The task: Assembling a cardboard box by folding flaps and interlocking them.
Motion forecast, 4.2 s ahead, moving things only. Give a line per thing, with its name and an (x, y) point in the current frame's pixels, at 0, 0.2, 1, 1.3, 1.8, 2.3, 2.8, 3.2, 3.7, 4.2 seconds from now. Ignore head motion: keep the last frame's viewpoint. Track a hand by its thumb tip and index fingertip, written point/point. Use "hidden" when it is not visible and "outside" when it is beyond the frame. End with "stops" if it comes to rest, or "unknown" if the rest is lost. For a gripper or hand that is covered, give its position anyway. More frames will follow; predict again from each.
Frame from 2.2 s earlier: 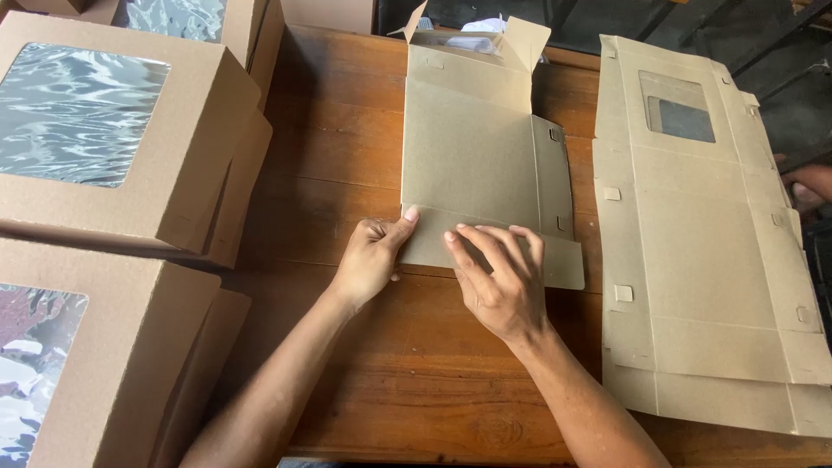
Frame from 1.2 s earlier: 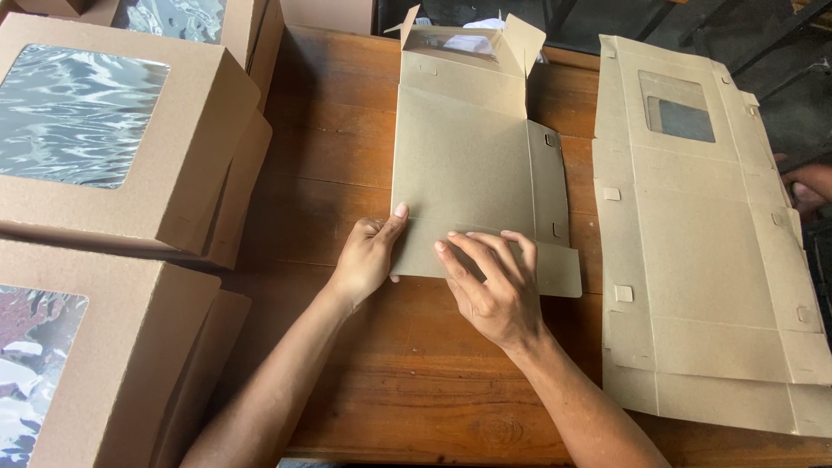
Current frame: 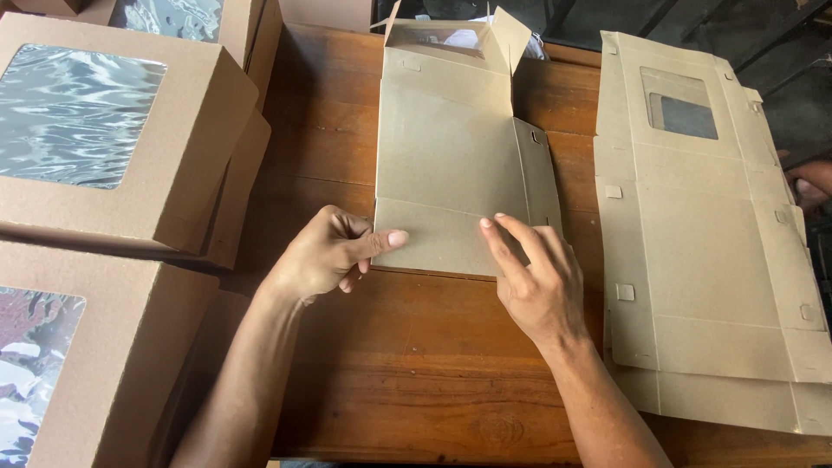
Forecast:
brown cardboard box blank with window: (450, 146) (451, 146) (441, 156) (438, 167) (437, 176) stops
left hand: (405, 237)/(365, 270) (397, 222)/(371, 258) (367, 186)/(343, 193) (388, 218)/(333, 180) (355, 224)/(309, 191) (394, 248)/(387, 265) (391, 280)/(374, 288) (390, 284)/(375, 297) (433, 292)/(383, 312) (432, 304)/(390, 298)
right hand: (517, 250)/(485, 227) (520, 248)/(490, 224) (498, 245)/(480, 235) (491, 261)/(469, 247) (475, 294)/(457, 262) (478, 298)/(450, 266) stops

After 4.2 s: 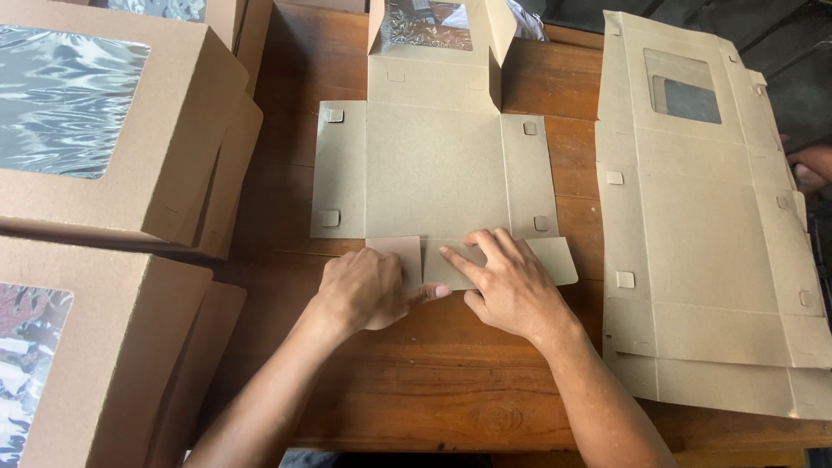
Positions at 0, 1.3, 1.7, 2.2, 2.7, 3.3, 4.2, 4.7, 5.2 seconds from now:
left hand: (432, 295)/(388, 289) (385, 276)/(353, 223) (378, 261)/(349, 220) (382, 257)/(349, 221) (472, 283)/(474, 246) (470, 285)/(473, 247) (469, 282)/(473, 246) (467, 270)/(470, 246) (467, 277)/(469, 246)
right hand: (477, 289)/(452, 259) (535, 285)/(540, 216) (536, 276)/(550, 194) (514, 271)/(499, 239) (517, 266)/(508, 240) (520, 254)/(516, 236) (514, 270)/(509, 250) (511, 274)/(508, 261) (509, 288)/(507, 279)

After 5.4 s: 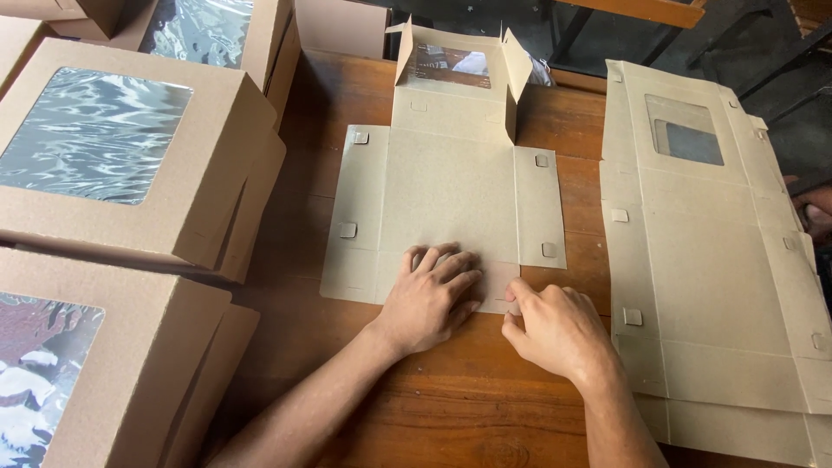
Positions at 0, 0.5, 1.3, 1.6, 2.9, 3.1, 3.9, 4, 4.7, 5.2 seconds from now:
right hand: (511, 315)/(514, 305) (510, 325)/(514, 313) (513, 336)/(516, 326) (504, 350)/(510, 332) (515, 345)/(521, 302) (521, 326)/(522, 288) (529, 320)/(527, 306) (524, 313)/(522, 298) (530, 307)/(524, 294) (529, 307)/(524, 287)

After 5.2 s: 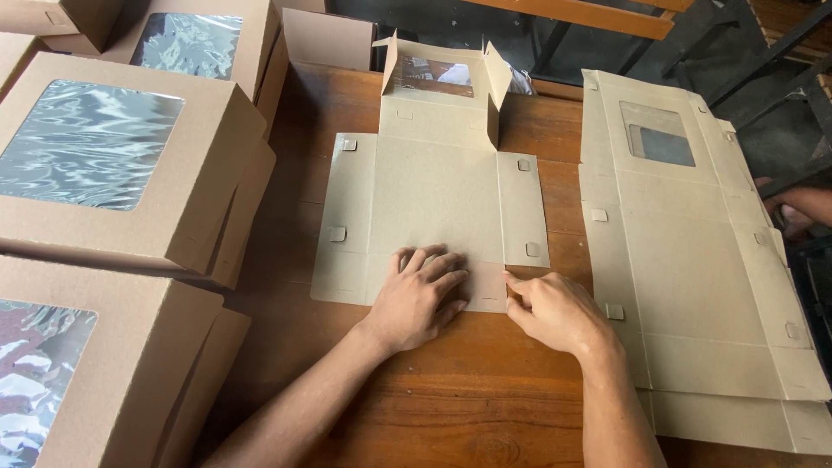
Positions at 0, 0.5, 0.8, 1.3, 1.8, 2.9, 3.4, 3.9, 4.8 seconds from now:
right hand: (515, 303)/(509, 284) (519, 300)/(513, 280) (518, 296)/(508, 277) (525, 297)/(509, 276) (531, 295)/(510, 275) (517, 311)/(508, 303) (509, 314)/(519, 334) (507, 323)/(530, 344) (504, 340)/(539, 356)

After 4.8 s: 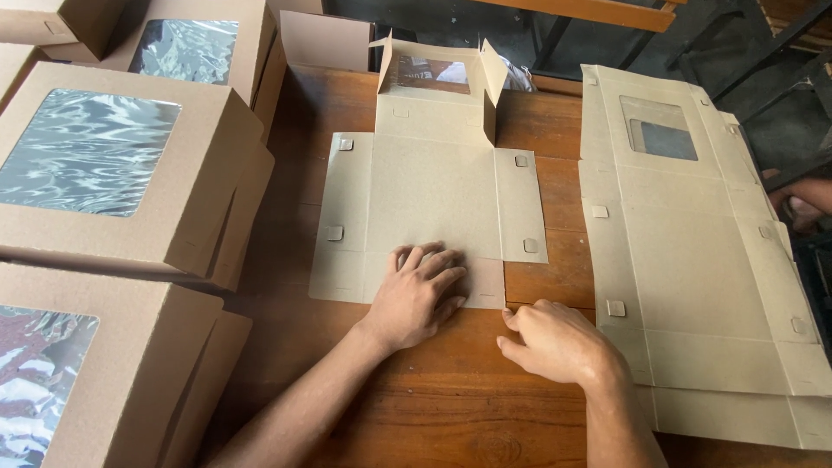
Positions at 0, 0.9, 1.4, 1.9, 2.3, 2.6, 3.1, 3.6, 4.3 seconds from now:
brown cardboard box blank with window: (433, 191) (433, 190) (435, 191) (432, 192) (437, 178) (442, 173) (448, 172) (447, 182) (439, 187)
left hand: (461, 299)/(462, 273) (462, 287)/(461, 251) (459, 310)/(463, 274) (459, 284)/(458, 273) (441, 266)/(452, 242) (438, 267)/(461, 244) (445, 268)/(465, 247) (460, 280)/(475, 260) (456, 283)/(472, 265)
right hand: (503, 338)/(538, 353) (470, 297)/(474, 242) (523, 307)/(538, 279) (525, 290)/(534, 256) (544, 263)/(542, 217) (493, 304)/(521, 218) (545, 242)/(516, 234) (523, 246)/(502, 253) (497, 255)/(507, 298)

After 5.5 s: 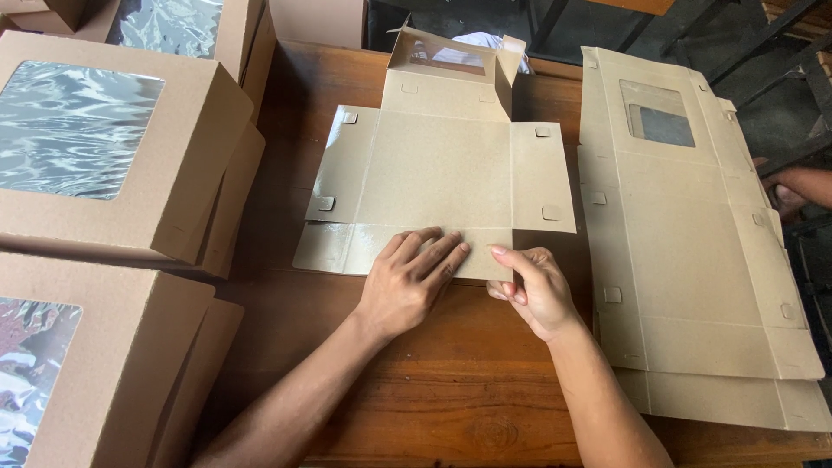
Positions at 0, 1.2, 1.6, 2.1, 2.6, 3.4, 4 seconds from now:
brown cardboard box blank with window: (439, 165) (446, 168) (464, 154) (465, 148) (455, 155) (451, 163) (448, 160)
left hand: (456, 263)/(467, 247) (457, 265)/(466, 249) (366, 212)/(352, 211) (364, 194)/(377, 217) (382, 207)/(393, 216) (368, 202)/(380, 224) (384, 207)/(381, 258)
right hand: (492, 248)/(503, 294) (506, 226)/(485, 252) (541, 221)/(524, 219) (536, 221)/(518, 214) (522, 230)/(506, 223) (520, 222)/(506, 249) (523, 220)/(505, 258)

